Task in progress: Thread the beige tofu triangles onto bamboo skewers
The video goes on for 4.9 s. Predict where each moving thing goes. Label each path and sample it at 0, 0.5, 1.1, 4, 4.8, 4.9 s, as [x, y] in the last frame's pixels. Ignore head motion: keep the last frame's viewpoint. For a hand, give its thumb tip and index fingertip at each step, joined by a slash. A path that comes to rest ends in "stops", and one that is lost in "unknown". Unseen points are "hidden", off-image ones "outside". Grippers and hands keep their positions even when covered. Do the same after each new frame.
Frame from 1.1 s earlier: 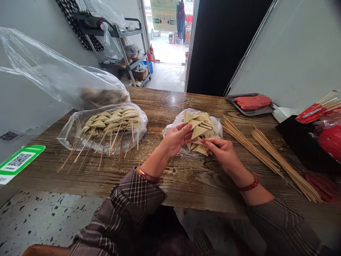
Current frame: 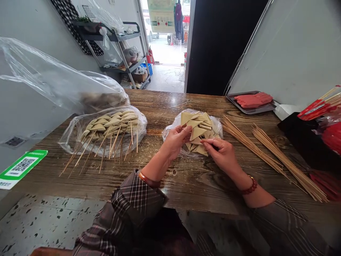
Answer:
bamboo skewer with tofu triangles: [201, 139] [194, 139] [195, 139] hidden hidden hidden
beige tofu triangle: [192, 124] [177, 120] [179, 122] hidden hidden hidden
left hand: [193, 126]/[194, 126] [181, 118]/[186, 120] [183, 119]/[188, 121] [179, 125]/[185, 128] [185, 124]/[187, 125] [186, 124]/[188, 124]
right hand: [203, 143]/[199, 143] [201, 148]/[198, 146] [203, 146]/[199, 146] [135, 118]/[145, 124] [224, 127]/[225, 126] [224, 127]/[225, 127]

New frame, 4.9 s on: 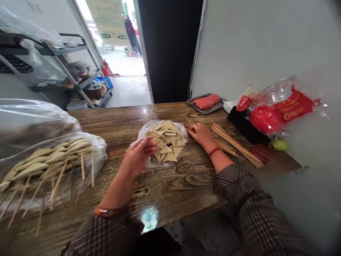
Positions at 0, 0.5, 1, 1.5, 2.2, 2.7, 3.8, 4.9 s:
bamboo skewer: hidden hidden hidden [193, 127] [196, 126] [189, 137] [179, 148] [176, 151]
beige tofu triangle: hidden hidden hidden hidden hidden [164, 150] [152, 144] [166, 145]
left hand: [150, 139]/[153, 138] [153, 140]/[156, 140] [155, 140]/[157, 141] [156, 142]/[157, 142] [164, 148]/[161, 145] [167, 156]/[167, 148] [152, 140]/[153, 143] [168, 149]/[171, 141]
right hand: [190, 131]/[191, 131] [193, 129]/[192, 131] [190, 129]/[189, 129] [189, 131]/[187, 131] [190, 129]/[189, 130] [183, 133]/[178, 131] [175, 148]/[169, 144] [173, 153]/[167, 153]

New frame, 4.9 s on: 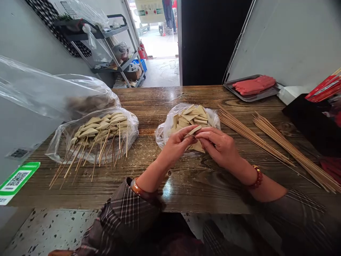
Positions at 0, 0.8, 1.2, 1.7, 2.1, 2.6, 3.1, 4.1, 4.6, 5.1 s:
bamboo skewer: [205, 140] [208, 135] [201, 140] [204, 144] [204, 145] [201, 144] [200, 144] [202, 144] [202, 144] [199, 145]
beige tofu triangle: [194, 131] [183, 129] [183, 126] [188, 130] [190, 131] [182, 126] [184, 128] [187, 129] [189, 130] [188, 132]
left hand: [197, 136]/[200, 127] [185, 131]/[180, 130] [179, 125]/[180, 122] [186, 129]/[186, 124] [190, 130]/[190, 129] [182, 126]/[182, 122] [181, 126]/[183, 124] [186, 129]/[185, 124] [188, 130]/[188, 126] [187, 128]/[192, 132]
right hand: [201, 141]/[195, 140] [206, 136]/[201, 132] [201, 142]/[194, 138] [199, 141]/[192, 138] [199, 142]/[190, 139] [199, 144]/[189, 138] [198, 145]/[188, 139] [199, 144]/[189, 138] [199, 143]/[190, 139] [198, 143]/[192, 143]

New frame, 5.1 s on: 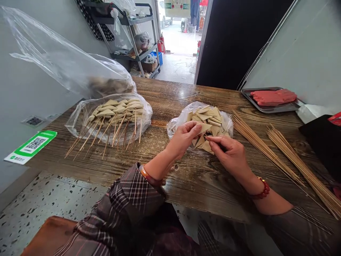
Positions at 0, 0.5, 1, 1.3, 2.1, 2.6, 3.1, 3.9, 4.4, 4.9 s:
bamboo skewer: [212, 144] [212, 144] [213, 144] [214, 144] [216, 141] [219, 135] [215, 138] [209, 144] stops
beige tofu triangle: [204, 129] [205, 130] [208, 132] [210, 134] [212, 132] [214, 125] [211, 129] [203, 138] stops
beige tofu triangle: hidden hidden hidden hidden hidden [194, 120] [192, 122] [187, 118] [188, 118] [191, 120]
left hand: [205, 125]/[207, 130] [207, 128]/[207, 135] [211, 131]/[207, 139] [213, 132]/[207, 142] [211, 129]/[207, 139] [195, 129]/[199, 126] [193, 123]/[190, 120] [184, 116]/[187, 111] [186, 116]/[188, 112] [191, 118]/[189, 115]
right hand: [211, 142]/[205, 141] [211, 143]/[205, 141] [211, 142]/[206, 143] [211, 141]/[208, 145] [213, 140]/[207, 140] [219, 135]/[213, 133] [215, 138]/[210, 138] [209, 145]/[204, 146] stops

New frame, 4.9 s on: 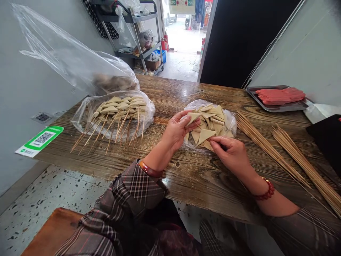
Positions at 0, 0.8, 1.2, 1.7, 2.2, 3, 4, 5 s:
beige tofu triangle: [193, 117] [197, 120] [199, 121] [197, 120] [198, 120] [196, 120] [201, 124] [197, 122]
left hand: [193, 116]/[192, 113] [200, 118]/[197, 117] [201, 120]/[198, 117] [199, 119]/[195, 116] [200, 118]/[195, 116] [197, 118]/[194, 115] [203, 121]/[198, 119] [200, 116]/[203, 119]

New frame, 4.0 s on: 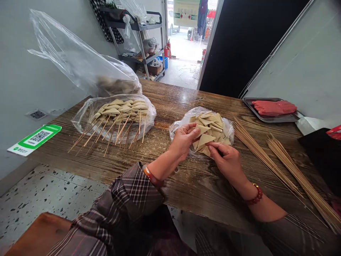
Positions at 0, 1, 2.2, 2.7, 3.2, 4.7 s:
bamboo skewer: [209, 145] [207, 145] [223, 134] [224, 135] [214, 145] [211, 146]
beige tofu triangle: [205, 139] [201, 137] [221, 128] [222, 129] [209, 139] [207, 141]
beige tofu triangle: [201, 130] [198, 128] [218, 121] [218, 121] [204, 130] [202, 133]
beige tofu triangle: hidden hidden [209, 152] [200, 128] [190, 119] [187, 117]
left hand: [203, 128]/[199, 125] [201, 123]/[204, 126] [210, 157]/[213, 150] [200, 126]/[201, 130] [189, 117]/[190, 117] [186, 120]/[184, 114]
right hand: [210, 147]/[205, 146] [208, 148]/[203, 147] [224, 136]/[218, 136] [224, 137]/[219, 136] [214, 146]/[209, 146] [212, 147]/[207, 148]

